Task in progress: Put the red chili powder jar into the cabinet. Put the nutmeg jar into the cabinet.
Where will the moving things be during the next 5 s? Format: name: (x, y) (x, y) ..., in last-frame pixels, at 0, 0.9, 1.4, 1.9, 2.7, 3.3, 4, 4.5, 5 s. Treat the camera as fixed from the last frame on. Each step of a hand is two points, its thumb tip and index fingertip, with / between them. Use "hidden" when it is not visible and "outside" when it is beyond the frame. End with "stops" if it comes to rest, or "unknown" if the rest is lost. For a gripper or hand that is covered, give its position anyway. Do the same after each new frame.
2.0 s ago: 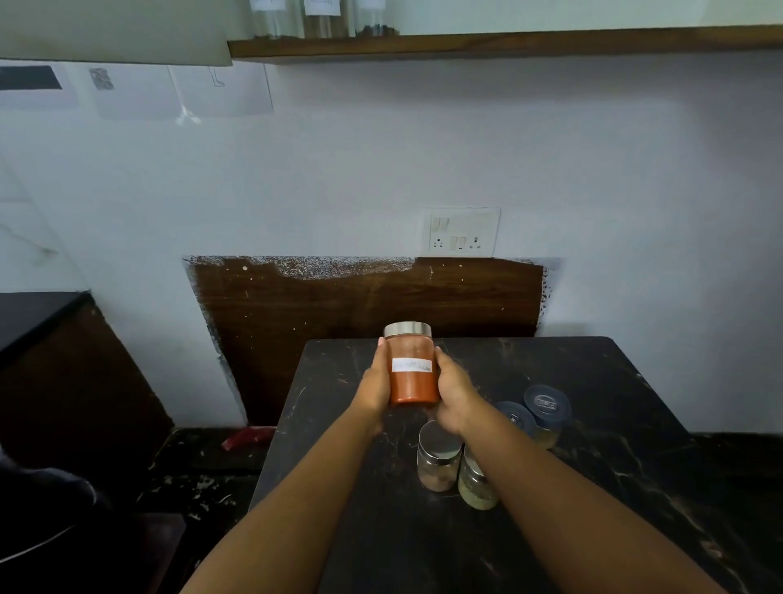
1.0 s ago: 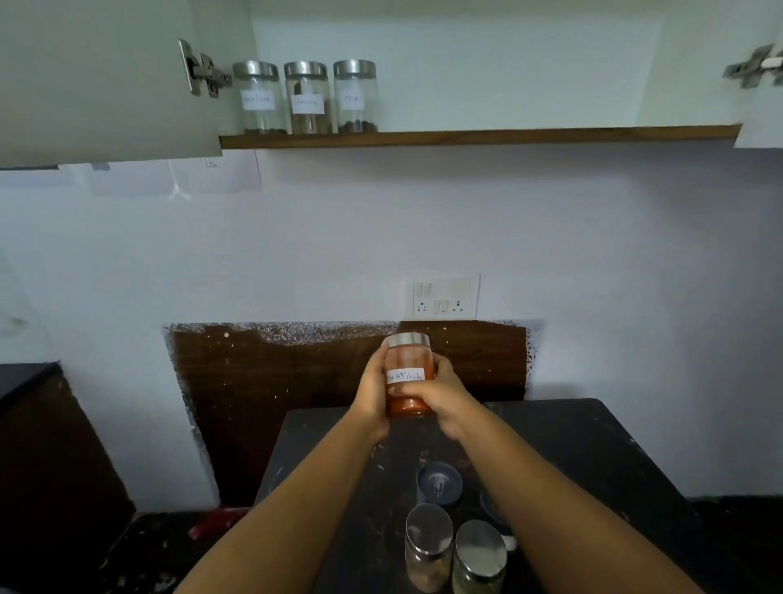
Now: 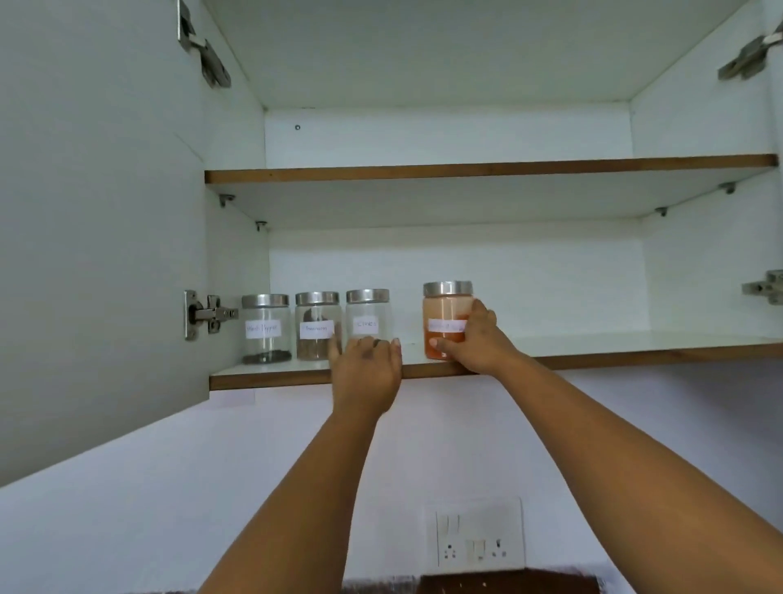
steel-lidded jar of red chili powder: (448, 320) (420, 322) stops
left hand: (392, 338)/(386, 356) (387, 345)/(383, 355) (387, 346)/(382, 355) (387, 346)/(381, 352) (388, 345)/(381, 351) (461, 526)/(408, 472) outside outside outside
right hand: (430, 342)/(463, 300) (406, 350)/(427, 330) (406, 350)/(428, 330) (407, 349)/(429, 327) (422, 349)/(435, 351) (484, 519)/(484, 507) outside outside outside

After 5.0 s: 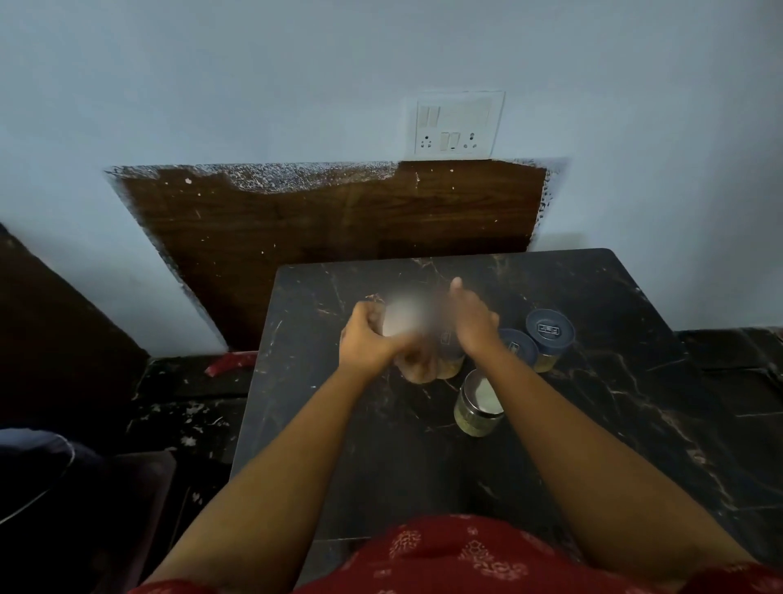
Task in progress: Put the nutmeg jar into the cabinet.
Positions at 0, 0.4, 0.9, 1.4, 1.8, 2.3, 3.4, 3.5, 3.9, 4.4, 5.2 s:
steel-lidded jar of brown spice (nutmeg): (412, 339) (407, 305) (409, 284) (411, 263) (419, 257) (444, 71) outside outside outside outside outside
left hand: (420, 329)/(385, 310) (407, 281)/(378, 287) (420, 274)/(410, 284) (388, 255)/(394, 267) (380, 259)/(401, 257) (404, 85)/(417, 76) outside outside outside outside outside
right hand: (457, 279)/(445, 302) (428, 274)/(403, 295) (424, 258)/(406, 270) (431, 238)/(409, 252) (446, 237)/(419, 243) (419, 126)/(462, 68) outside outside outside outside outside

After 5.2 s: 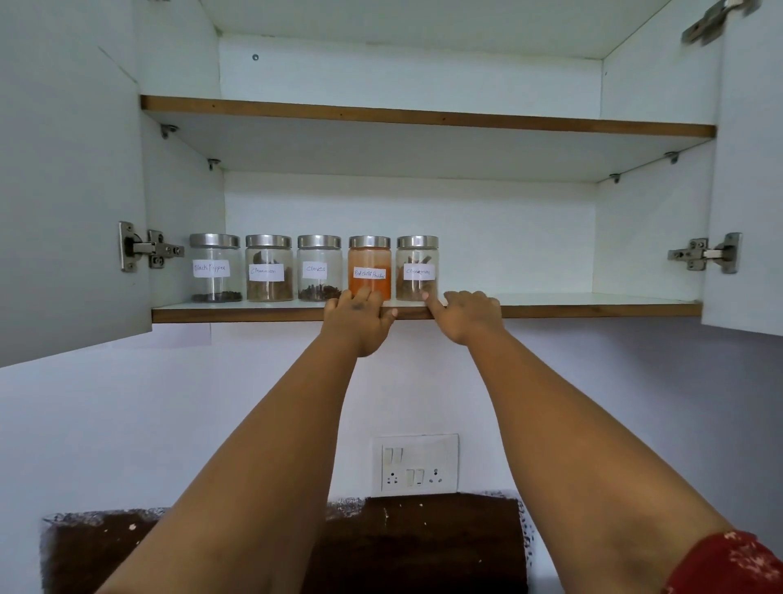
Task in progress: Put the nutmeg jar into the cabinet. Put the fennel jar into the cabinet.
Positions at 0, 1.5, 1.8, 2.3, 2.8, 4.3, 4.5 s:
steel-lidded jar of green fennel: hidden outside outside outside outside (492, 533) (496, 440)
left hand: (391, 306)/(376, 299) outside outside outside outside (464, 553)/(459, 523) (483, 466)/(464, 426)
right hand: (427, 292)/(450, 296) outside outside outside outside outside/(507, 510) (479, 500)/(518, 419)

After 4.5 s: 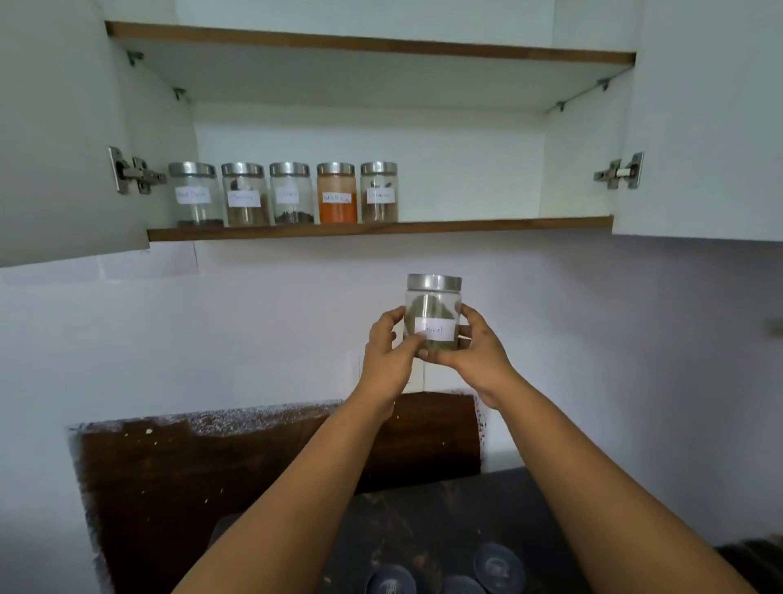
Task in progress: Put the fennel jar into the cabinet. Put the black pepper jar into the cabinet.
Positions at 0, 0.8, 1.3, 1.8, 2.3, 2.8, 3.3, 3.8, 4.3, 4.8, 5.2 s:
steel-lidded jar of green fennel: (432, 314) (434, 196) (421, 195) stops
gray-lidded jar of black pepper: (461, 585) (461, 585) (461, 585) (461, 585) (461, 585) (461, 585) outside outside (408, 527) (414, 514) (413, 464)
left hand: (420, 328)/(409, 305) (394, 230)/(373, 229) (393, 228)/(372, 232) (394, 230)/(371, 235) (404, 262)/(378, 226) (414, 477)/(381, 448) outside outside/(415, 552) (390, 511)/(430, 534) (398, 483)/(435, 511) (391, 440)/(426, 461)
right hand: (418, 351)/(452, 301) (428, 220)/(454, 192) (417, 217)/(437, 210) (414, 216)/(445, 202) (432, 221)/(458, 231) (435, 428)/(451, 414) outside/(443, 578) (433, 567)/(441, 570) (418, 454)/(428, 491) (411, 435)/(425, 473) (427, 415)/(438, 418)

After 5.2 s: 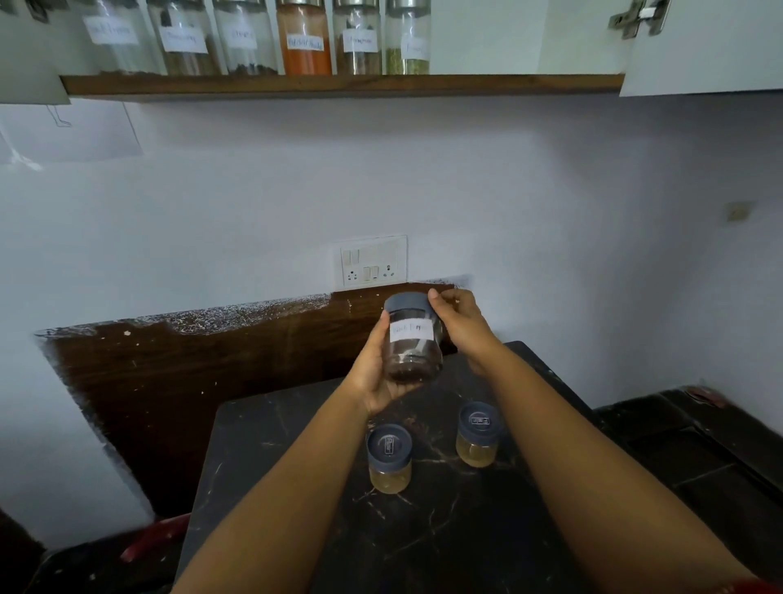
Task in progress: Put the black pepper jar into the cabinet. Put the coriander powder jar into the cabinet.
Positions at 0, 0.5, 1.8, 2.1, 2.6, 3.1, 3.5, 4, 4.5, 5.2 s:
gray-lidded jar of black pepper: (412, 336) (451, 217) (457, 43) stops
gray-lidded jar of coriander powder: (389, 458) (389, 458) (389, 458) (389, 458) (389, 458) (389, 458) (382, 450) (366, 414) (366, 386) (383, 356)
left hand: (391, 315)/(424, 333) (440, 208)/(421, 218) (434, 83)/(409, 88) (435, 83)/(411, 81) (457, 146)/(428, 96) (372, 404)/(363, 401) (363, 454)/(347, 435) (357, 397)/(377, 410) (346, 368)/(373, 381) (360, 348)/(386, 352)
right hand: (427, 289)/(434, 294) (438, 245)/(459, 197) (434, 74)/(476, 56) (436, 69)/(501, 29) (460, 114)/(490, 84) (389, 425)/(405, 377) (373, 469)/(379, 416) (362, 376)/(359, 400) (380, 354)/(371, 375) (411, 332)/(392, 346)

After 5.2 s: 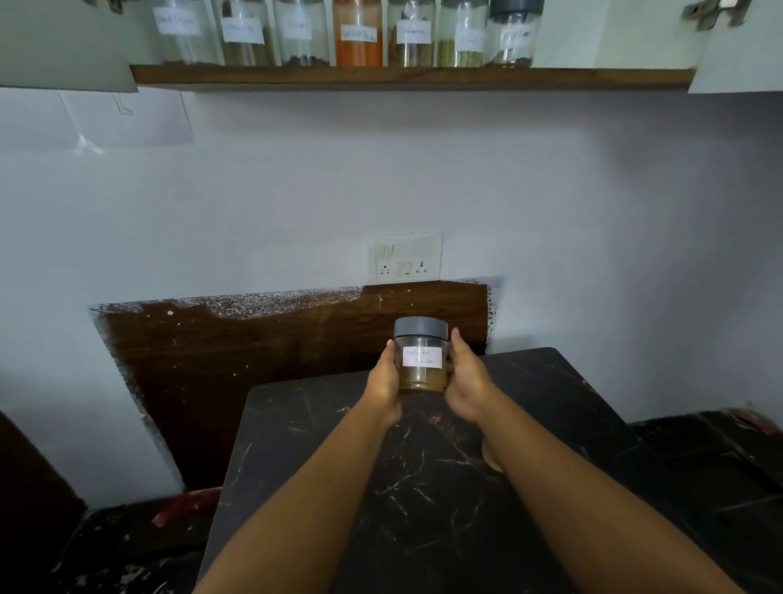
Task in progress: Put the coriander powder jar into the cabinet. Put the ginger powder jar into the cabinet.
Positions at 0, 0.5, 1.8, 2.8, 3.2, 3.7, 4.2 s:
gray-lidded jar of coriander powder: (421, 354) (511, 216) (570, 34) stops
gray-lidded jar of ginger powder: (492, 456) (492, 456) (492, 456) (492, 456) (504, 436) (455, 419) (421, 377)
left hand: (395, 343)/(420, 349) (483, 212)/(488, 219) (527, 79)/(502, 67) (517, 319)/(499, 272) (516, 457)/(459, 416) (471, 403)/(444, 413) (413, 374)/(405, 381)
right hand: (447, 332)/(426, 343) (489, 244)/(533, 203) (549, 63)/(605, 22) (517, 327)/(528, 291) (514, 460)/(501, 403) (460, 372)/(454, 402) (438, 352)/(420, 370)

